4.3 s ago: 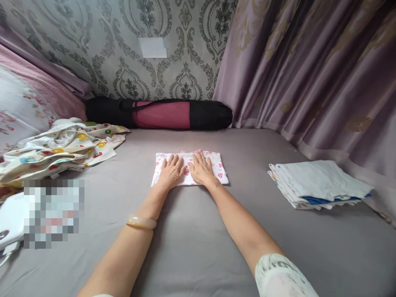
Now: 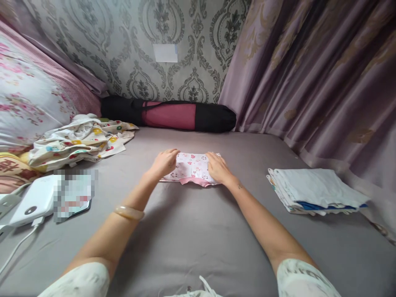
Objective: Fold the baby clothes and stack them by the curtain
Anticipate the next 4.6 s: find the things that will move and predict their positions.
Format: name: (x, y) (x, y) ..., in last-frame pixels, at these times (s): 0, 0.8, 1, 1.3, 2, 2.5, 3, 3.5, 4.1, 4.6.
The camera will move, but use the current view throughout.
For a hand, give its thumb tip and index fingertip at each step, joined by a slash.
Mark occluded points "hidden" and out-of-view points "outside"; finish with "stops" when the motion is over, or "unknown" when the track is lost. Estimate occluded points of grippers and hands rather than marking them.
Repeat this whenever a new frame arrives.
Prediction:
left hand: (173, 159)/(181, 154) (195, 161)/(195, 156) (195, 161)/(195, 156) (195, 161)/(193, 155) (194, 161)/(189, 154) (189, 158)/(182, 153) (182, 156)/(176, 152) (177, 154)/(174, 152) (170, 154)/(172, 149) (168, 155)/(172, 149)
right hand: (210, 164)/(205, 155) (196, 164)/(195, 156) (197, 164)/(195, 156) (198, 163)/(198, 156) (202, 163)/(202, 156) (207, 161)/(207, 155) (211, 159)/(213, 153) (211, 159)/(215, 154) (204, 159)/(208, 154) (193, 163)/(197, 157)

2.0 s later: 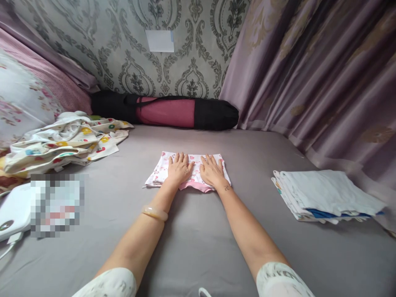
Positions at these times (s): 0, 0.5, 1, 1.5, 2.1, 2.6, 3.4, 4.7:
left hand: (193, 162)/(188, 154) (188, 160)/(180, 153) (180, 157)/(174, 152) (175, 155)/(172, 152) (167, 155)/(170, 149) (165, 156)/(169, 150) (163, 156)/(167, 148) (151, 151)/(155, 145)
right hand: (202, 165)/(202, 157) (207, 163)/(208, 156) (211, 161)/(213, 154) (212, 160)/(216, 154) (204, 161)/(209, 155) (193, 165)/(197, 157) (175, 165)/(180, 156) (154, 164)/(159, 155)

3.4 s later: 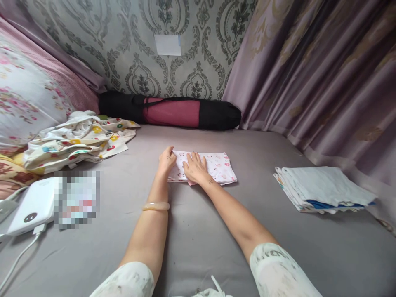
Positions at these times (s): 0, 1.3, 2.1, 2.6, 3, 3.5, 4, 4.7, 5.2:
left hand: (172, 154)/(175, 147) (161, 149)/(164, 144) (194, 159)/(193, 155) (198, 162)/(196, 156) (198, 161)/(193, 155) (193, 159)/(187, 155) (183, 156)/(177, 152) unknown
right hand: (185, 162)/(188, 155) (164, 161)/(168, 153) (198, 162)/(197, 155) (204, 161)/(203, 154) (206, 161)/(207, 153) (213, 159)/(214, 153) (218, 158)/(222, 153) (222, 159)/(224, 154) (205, 174)/(206, 164)

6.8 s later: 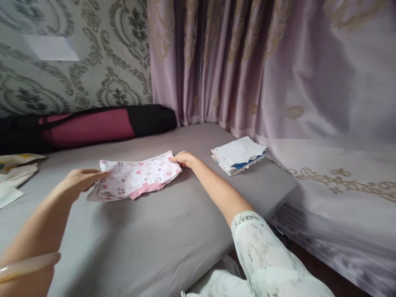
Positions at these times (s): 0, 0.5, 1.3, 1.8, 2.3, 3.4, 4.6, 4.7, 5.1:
white baby shirt with pink print and pink collar: (136, 177) (190, 151) (234, 144) (233, 148) (231, 152) (230, 155) (235, 153) stops
right hand: (170, 162)/(173, 161) (211, 136)/(214, 136) (254, 125)/(255, 128) (254, 134)/(254, 135) (259, 133)/(252, 139) (253, 142)/(252, 142) (223, 145)/(222, 146) (223, 145)/(223, 145) (219, 158)/(219, 149)

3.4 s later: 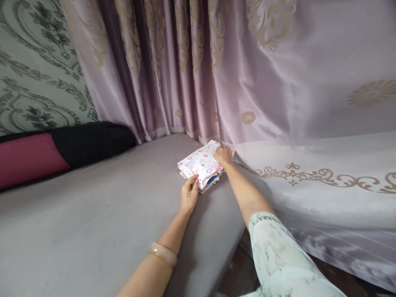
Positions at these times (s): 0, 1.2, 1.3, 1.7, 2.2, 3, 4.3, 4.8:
left hand: (200, 179)/(199, 176) (190, 179)/(188, 176) (188, 181)/(186, 178) (163, 192)/(162, 188) (111, 214)/(111, 214) outside unknown
right hand: (219, 149)/(219, 149) (189, 159)/(190, 159) (189, 159)/(190, 158) (186, 175)/(185, 164) (171, 183)/(167, 171) (93, 217)/(92, 218) stops

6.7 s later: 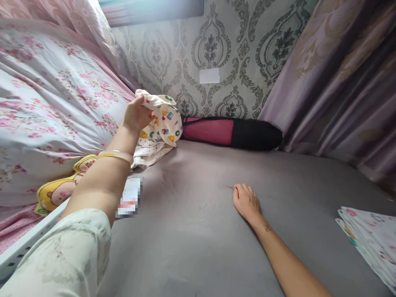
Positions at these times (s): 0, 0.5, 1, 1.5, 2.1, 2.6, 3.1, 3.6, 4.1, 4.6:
cream baby shirt with colorful letter print: (161, 120) (189, 141) (202, 156) (212, 173) (233, 207) (245, 182) (256, 203) (269, 209) (283, 202) (293, 199)
left hand: (144, 96)/(150, 99) (197, 119)/(190, 124) (209, 149)/(206, 146) (226, 167)/(225, 165) (252, 221)/(251, 221) (223, 165)/(225, 160) (233, 173)/(236, 167) (243, 183)/(237, 184) (250, 183)/(247, 192) (252, 189)/(250, 186)
right hand: (237, 190)/(234, 191) (237, 190)/(234, 192) (236, 191)/(233, 191) (242, 183)/(237, 183) (228, 205)/(221, 187) (275, 184)/(272, 180) (244, 183)/(243, 181) (273, 185)/(270, 182) (309, 175)/(307, 179) (326, 176)/(328, 180)

